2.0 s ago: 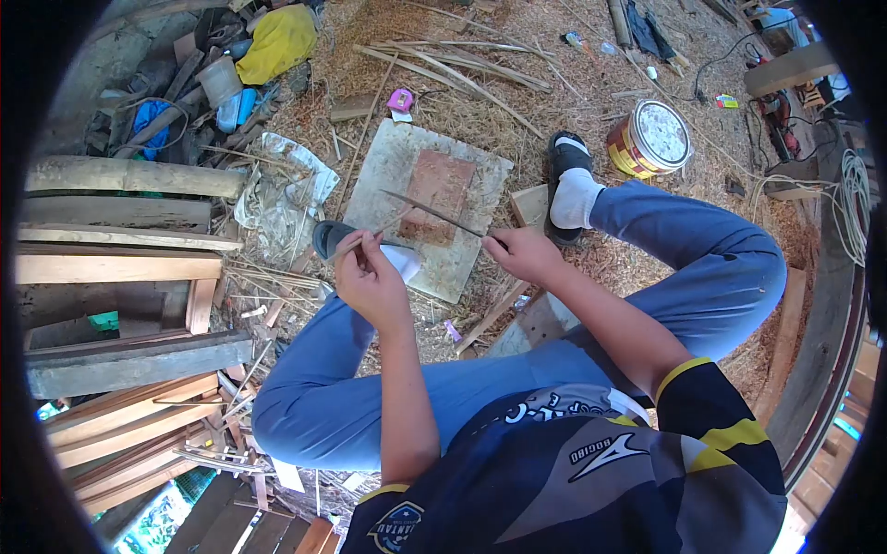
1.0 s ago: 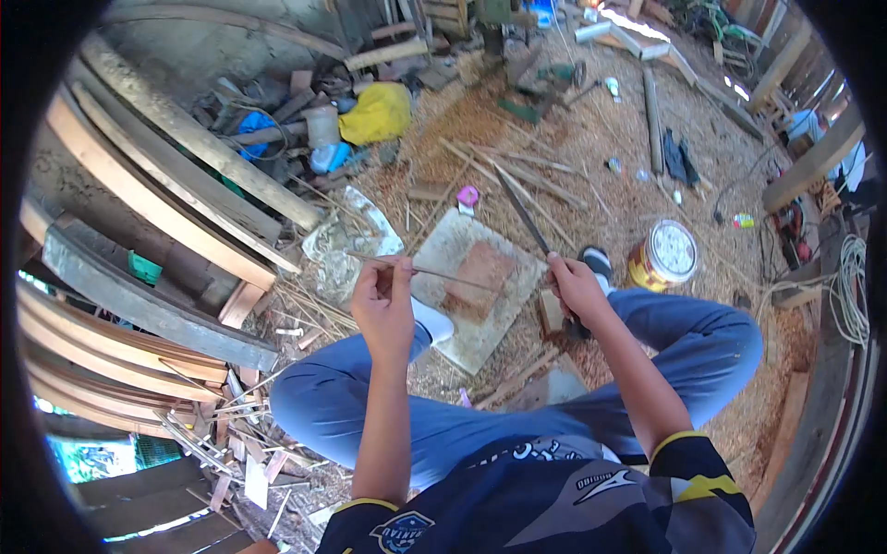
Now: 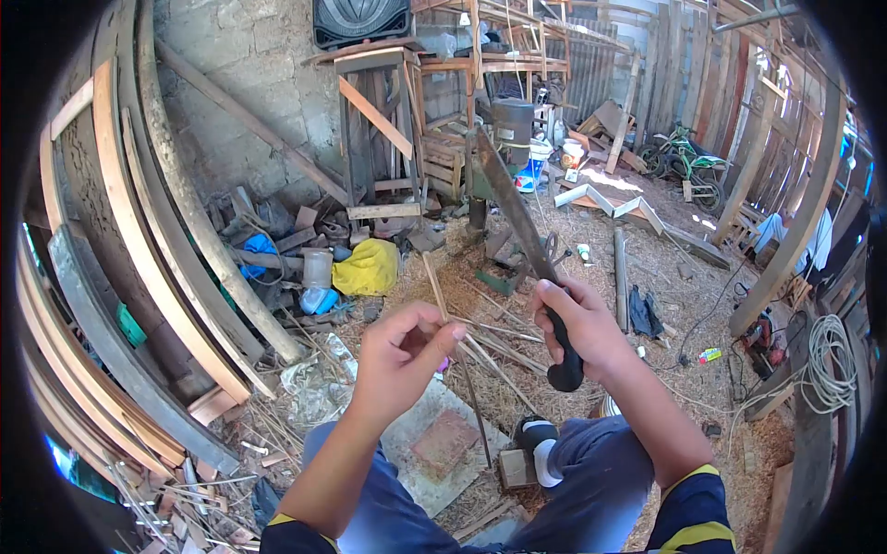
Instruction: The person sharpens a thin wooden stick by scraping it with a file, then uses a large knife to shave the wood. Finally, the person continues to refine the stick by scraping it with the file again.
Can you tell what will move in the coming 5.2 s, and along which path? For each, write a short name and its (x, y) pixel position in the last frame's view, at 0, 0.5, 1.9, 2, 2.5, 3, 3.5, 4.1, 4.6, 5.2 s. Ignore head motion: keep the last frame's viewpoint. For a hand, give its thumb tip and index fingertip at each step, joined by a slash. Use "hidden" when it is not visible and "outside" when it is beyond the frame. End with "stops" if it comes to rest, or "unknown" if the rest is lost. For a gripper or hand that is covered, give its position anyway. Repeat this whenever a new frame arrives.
large knife with black handle: (535, 252) (533, 262) (552, 242) (555, 239) (581, 233) (561, 236) (572, 229) (530, 253) (544, 238) (468, 284)
thin wooden stick: (459, 348) (441, 310) (436, 298) (440, 298) (520, 279) (498, 298) (476, 254) (448, 263) (434, 285) (449, 295)
left hand: (452, 332)/(441, 336) (432, 296)/(426, 306) (394, 300)/(398, 307) (399, 301)/(401, 311) (476, 346)/(484, 366) (449, 325)/(448, 321) (441, 333)/(451, 336) (433, 332)/(440, 324) (429, 333)/(431, 328) (443, 337)/(450, 336)
right hand: (539, 283)/(540, 305) (529, 290)/(537, 307) (520, 276)/(532, 282) (522, 272)/(534, 281) (539, 262)/(556, 269) (521, 272)/(539, 275) (544, 261)/(548, 269) (540, 295)/(561, 249) (538, 289)/(545, 295) (510, 324)/(525, 313)

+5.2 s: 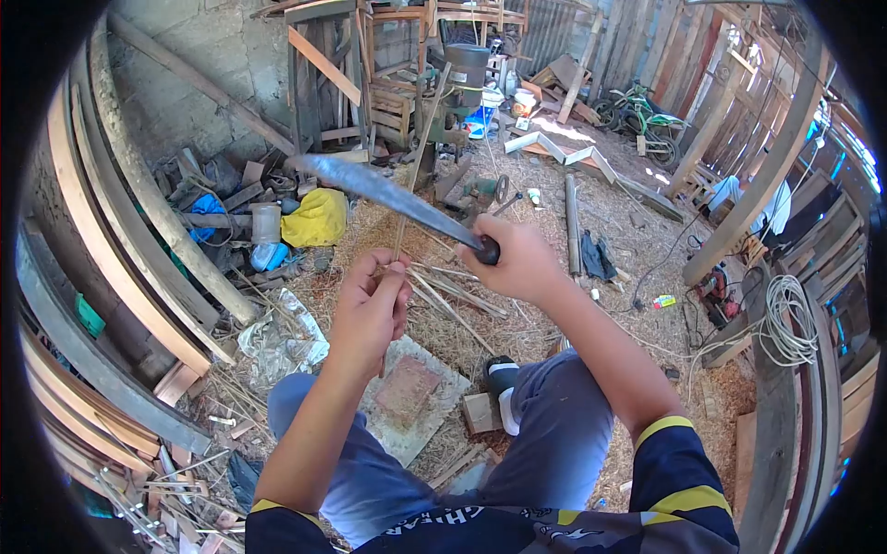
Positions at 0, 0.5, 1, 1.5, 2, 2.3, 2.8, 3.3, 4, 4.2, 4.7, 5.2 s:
large knife with black handle: (423, 213) (403, 263) (404, 268) (403, 273) (406, 263) (408, 268) (410, 268) (421, 241) (431, 261) (447, 226) (493, 182) (526, 180)
thin wooden stick: (405, 222) (426, 223) (424, 223) (423, 232) (424, 230) (428, 231) (427, 231) (424, 246) (442, 247) (435, 258) (437, 272) (422, 271)
left hand: (400, 265)/(408, 264) (417, 273)/(430, 290) (417, 278)/(426, 293) (418, 281)/(427, 295) (416, 278)/(426, 296) (420, 283)/(428, 299) (418, 286)/(428, 302) (419, 288)/(428, 308) (423, 301)/(432, 319) (424, 305)/(431, 324) (426, 317)/(433, 333) (415, 311)/(425, 323)
right hand: (467, 253)/(483, 242) (460, 274)/(469, 254) (458, 269)/(469, 251) (456, 272)/(468, 254) (461, 267)/(475, 248) (466, 266)/(474, 248) (466, 267)/(476, 251) (474, 263)/(485, 246) (485, 258)/(495, 243) (496, 252)/(507, 237) (524, 236)/(534, 228) (536, 236)/(543, 237)

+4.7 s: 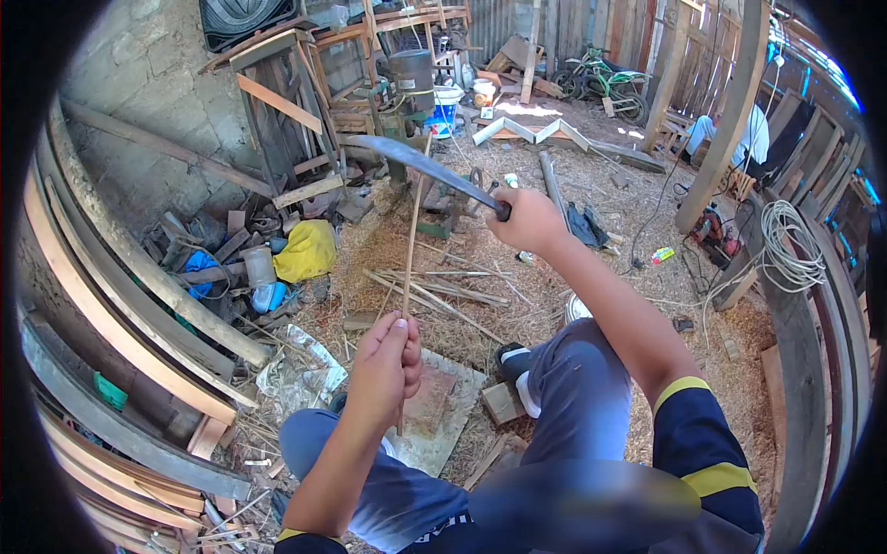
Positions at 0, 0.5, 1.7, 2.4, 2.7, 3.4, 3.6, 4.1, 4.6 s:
large knife with black handle: (450, 179) (484, 169) (411, 258) (462, 183) (396, 283) (416, 280) (494, 168) (415, 265) (435, 215)
thin wooden stick: (407, 277) (394, 279) (399, 268) (399, 280) (401, 259) (408, 272) (416, 291) (407, 275) (411, 287)
left hand: (406, 321)/(416, 335) (396, 318)/(407, 327) (400, 321)/(410, 333) (398, 322)/(408, 329) (403, 311)/(413, 316) (406, 326)/(414, 334) (410, 335)/(416, 346) (406, 324)/(419, 329) (409, 338)/(421, 345)
right hand: (492, 223)/(501, 213) (506, 220)/(514, 220) (460, 263)/(469, 243) (487, 230)/(497, 225) (449, 286)/(457, 265) (468, 275)/(475, 257) (519, 217)/(528, 212) (469, 280)/(480, 262) (484, 246)/(497, 234)

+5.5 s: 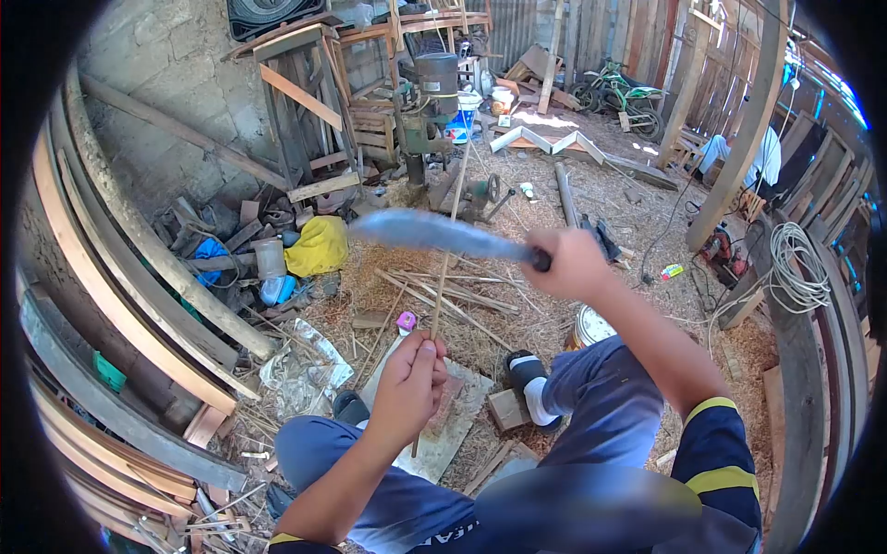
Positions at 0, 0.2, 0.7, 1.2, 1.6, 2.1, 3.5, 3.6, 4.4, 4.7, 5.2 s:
large knife with black handle: (477, 242) (455, 296) (517, 189) (449, 279) (516, 181) (448, 269) (496, 191) (458, 235) (473, 226) (428, 312) (504, 193)
thin wooden stick: (439, 295) (450, 282) (439, 298) (437, 293) (450, 305) (436, 295) (431, 312) (433, 302) (432, 317) (433, 302) (433, 321)
left hand: (431, 342)/(442, 355) (439, 338)/(449, 352) (434, 342)/(447, 343) (437, 339)/(447, 351) (445, 358)/(454, 371) (434, 336)/(449, 342) (427, 338)/(441, 346) (429, 332)/(444, 342) (430, 340)/(441, 358) (434, 332)/(444, 350) (429, 352)/(440, 374)
right hand: (529, 267)/(536, 256) (517, 291)/(522, 280) (545, 242)/(557, 239) (505, 281)/(515, 264) (538, 235)/(550, 236) (500, 290)/(510, 276) (529, 248)/(539, 246) (510, 270)/(521, 262) (518, 260)/(526, 253) (483, 313)/(497, 294) (539, 238)/(552, 236)

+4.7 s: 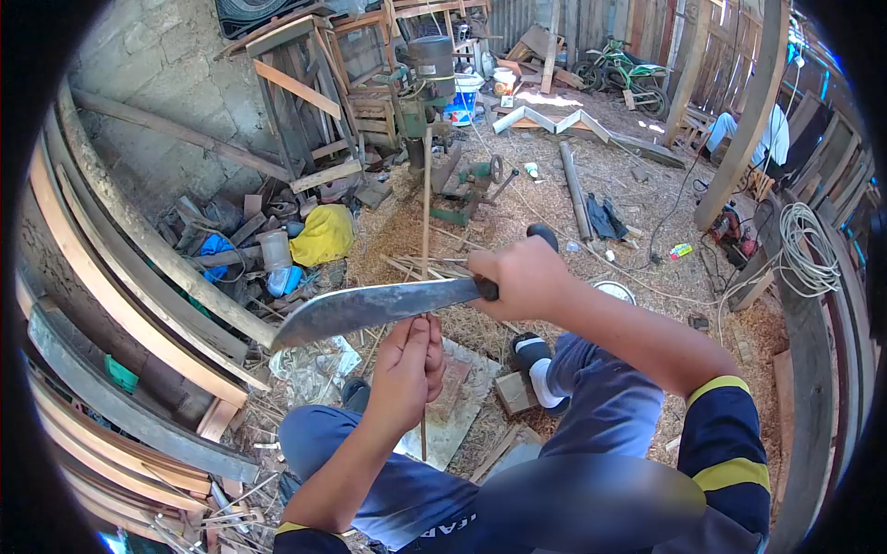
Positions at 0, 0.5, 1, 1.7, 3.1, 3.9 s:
large knife with black handle: (423, 298) (499, 173) (408, 293) (447, 212) (588, 301) (591, 310)
thin wooden stick: (424, 288) (425, 308) (413, 297) (417, 312) (581, 278) (586, 288)
left hand: (426, 318)/(436, 337) (422, 339)/(434, 362) (413, 325)/(425, 345) (415, 336)/(425, 361) (569, 308)/(572, 321) (571, 330)/(578, 345)
right hand: (480, 298)/(493, 278) (537, 218)/(550, 216) (472, 291)/(481, 276) (499, 237)/(511, 227) (618, 308)/(630, 306) (627, 303)/(633, 307)

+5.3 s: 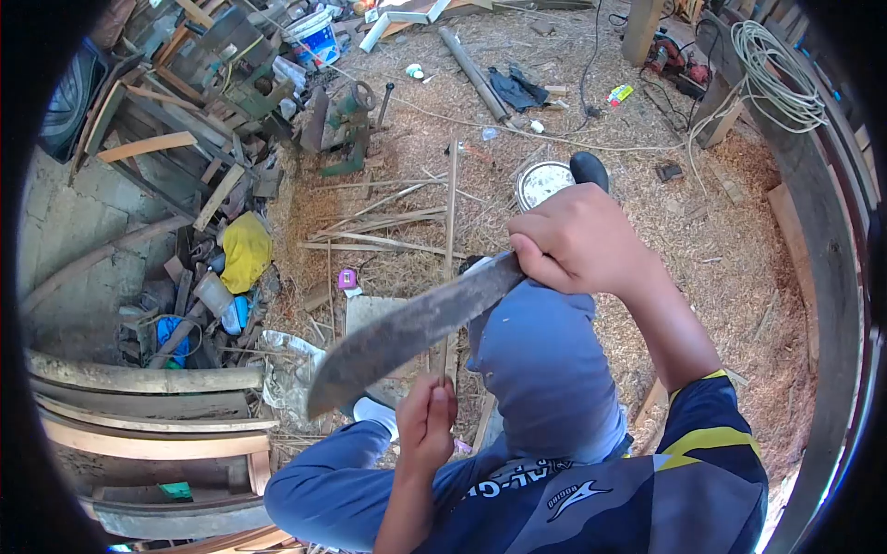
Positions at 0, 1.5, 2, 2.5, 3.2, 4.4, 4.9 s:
large knife with black handle: (470, 295) (465, 262) (466, 265) (470, 263) (432, 286) stops
thin wooden stick: (445, 321) (450, 349) (449, 360) (449, 359) (431, 256) (421, 279) (419, 289)
left hand: (439, 384)/(452, 394) (446, 387)/(453, 393) (443, 407)/(452, 412) (443, 397)/(452, 401) (426, 322)/(437, 315) (421, 348)/(436, 351) (423, 355)/(438, 354)
right hand: (517, 245)/(541, 245) (516, 230)/(533, 233) (519, 230)/(535, 234) (526, 227)/(547, 233) (475, 249)/(496, 248) stops

